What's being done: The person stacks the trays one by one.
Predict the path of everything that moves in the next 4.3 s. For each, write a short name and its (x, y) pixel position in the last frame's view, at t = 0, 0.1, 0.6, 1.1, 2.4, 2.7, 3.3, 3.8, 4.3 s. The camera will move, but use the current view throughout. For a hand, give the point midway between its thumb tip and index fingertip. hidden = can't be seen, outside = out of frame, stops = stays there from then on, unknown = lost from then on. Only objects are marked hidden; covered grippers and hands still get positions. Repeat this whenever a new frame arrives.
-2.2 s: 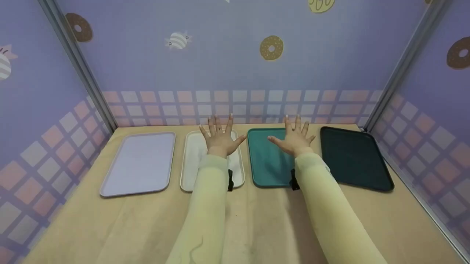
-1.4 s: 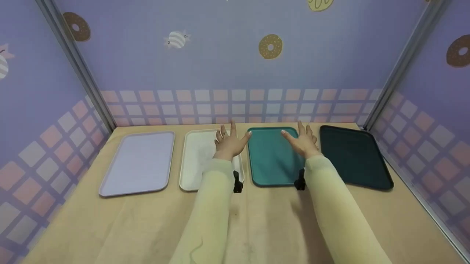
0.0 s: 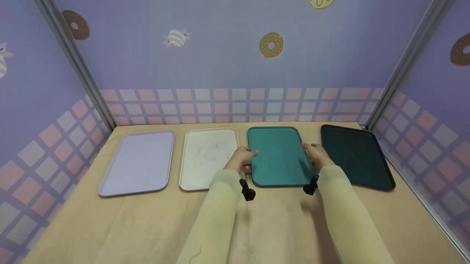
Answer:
teal tray: (279, 156) (280, 157) (282, 160) (284, 172) (282, 179) stops
left hand: (251, 148) (251, 151) (247, 157) (249, 176) (247, 185) stops
right hand: (305, 142) (305, 144) (309, 157) (312, 171) (313, 178) (314, 179) (313, 178) (313, 174) (319, 171)

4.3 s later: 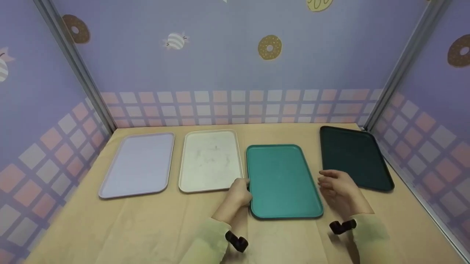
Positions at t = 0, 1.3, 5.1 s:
teal tray: (282, 180) (276, 173) (276, 173)
dark green tray: (355, 158) (355, 158) (355, 182)
left hand: (247, 188) (247, 188) (317, 177)
right hand: (318, 172) (334, 179) unknown

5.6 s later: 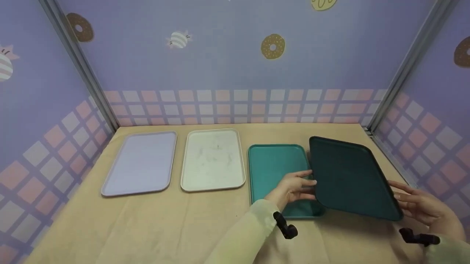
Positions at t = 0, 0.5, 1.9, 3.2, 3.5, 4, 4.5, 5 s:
dark green tray: (350, 177) (326, 168) (287, 173) (284, 179) stops
left hand: (312, 173) (290, 168) (252, 179) (251, 185) stops

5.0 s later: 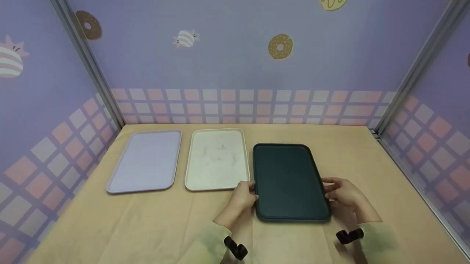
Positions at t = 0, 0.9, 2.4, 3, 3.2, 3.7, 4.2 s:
left hand: (255, 189) (254, 186) (194, 154) (182, 152) (183, 153) (187, 157) (184, 158)
right hand: (322, 185) (321, 182) (278, 152) (247, 152) (241, 153) (237, 155) (239, 156)

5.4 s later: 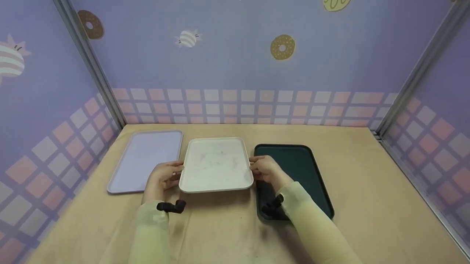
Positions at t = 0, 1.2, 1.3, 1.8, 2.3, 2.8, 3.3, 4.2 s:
white tray: (216, 164) (233, 162) (237, 161) (255, 164) (275, 169) (291, 174) (293, 178) (292, 181)
left hand: (183, 161) (198, 160) (201, 160) (218, 162) (237, 166) (253, 172) (257, 175) (256, 177)
right hand: (245, 161) (263, 160) (267, 160) (286, 164) (306, 169) (322, 173) (324, 178) (322, 181)

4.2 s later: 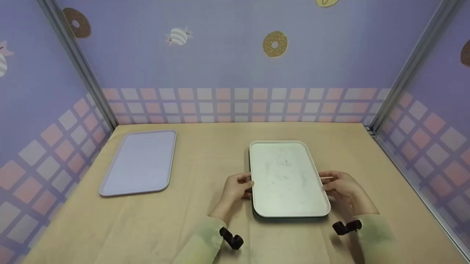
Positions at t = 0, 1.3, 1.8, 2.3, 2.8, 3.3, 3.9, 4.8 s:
left hand: (251, 176) (252, 178) (251, 178) (251, 178) (251, 178) (240, 169) (192, 158) (112, 160)
right hand: (317, 178) (315, 178) (315, 178) (315, 178) (315, 177) (312, 164) (274, 153) (199, 163)

